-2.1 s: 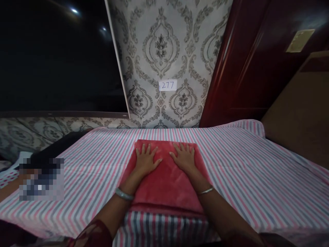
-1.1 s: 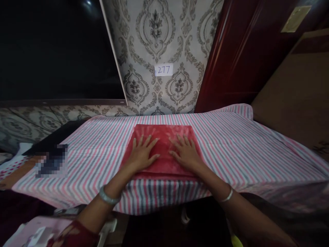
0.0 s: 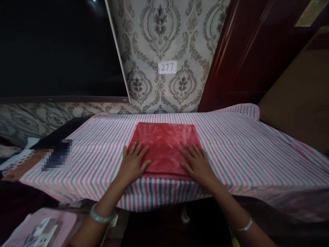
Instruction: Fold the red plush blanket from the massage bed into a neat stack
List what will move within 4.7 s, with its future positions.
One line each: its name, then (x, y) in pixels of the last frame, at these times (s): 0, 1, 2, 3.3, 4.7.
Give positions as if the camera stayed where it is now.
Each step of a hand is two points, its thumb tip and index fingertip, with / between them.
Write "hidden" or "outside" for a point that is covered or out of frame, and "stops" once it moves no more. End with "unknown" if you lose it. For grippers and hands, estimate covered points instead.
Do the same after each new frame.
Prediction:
left hand: (150, 160)/(148, 147) (151, 166)/(149, 151) (172, 177)/(175, 160) (153, 155)/(151, 143) (128, 169)/(140, 158)
right hand: (180, 163)/(179, 149) (189, 157)/(185, 151) (161, 142)/(158, 134) (174, 160)/(175, 148) (203, 175)/(195, 158)

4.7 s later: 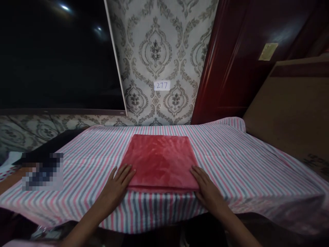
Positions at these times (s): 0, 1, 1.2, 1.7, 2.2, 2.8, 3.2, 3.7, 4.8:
folded red plush blanket: (161, 161) (164, 165) (163, 167) (163, 165) (163, 165) (163, 165) (163, 165) (164, 167) (162, 153)
left hand: (122, 184)/(136, 171) (136, 131)/(133, 134) (138, 137)/(135, 138) (160, 153)/(156, 143) (160, 152)/(156, 143) (162, 191)/(159, 169) (160, 187)/(157, 169) (135, 155)/(132, 154) (149, 155)/(146, 143)
right hand: (200, 189)/(190, 170) (188, 125)/(187, 132) (187, 135)/(187, 135) (166, 151)/(168, 143) (167, 151)/(168, 142) (177, 180)/(176, 165) (178, 180)/(176, 166) (194, 150)/(192, 152) (176, 156)/(178, 144)

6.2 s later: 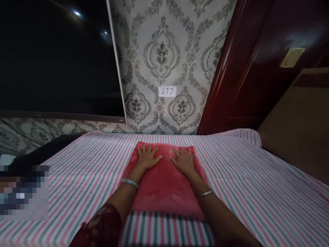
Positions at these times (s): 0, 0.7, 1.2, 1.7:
folded red plush blanket: (166, 176) (165, 176) (166, 178) (173, 144)
right hand: (170, 157)/(173, 149) (193, 152)/(197, 148) (190, 153)/(189, 156) (218, 142)/(215, 137)

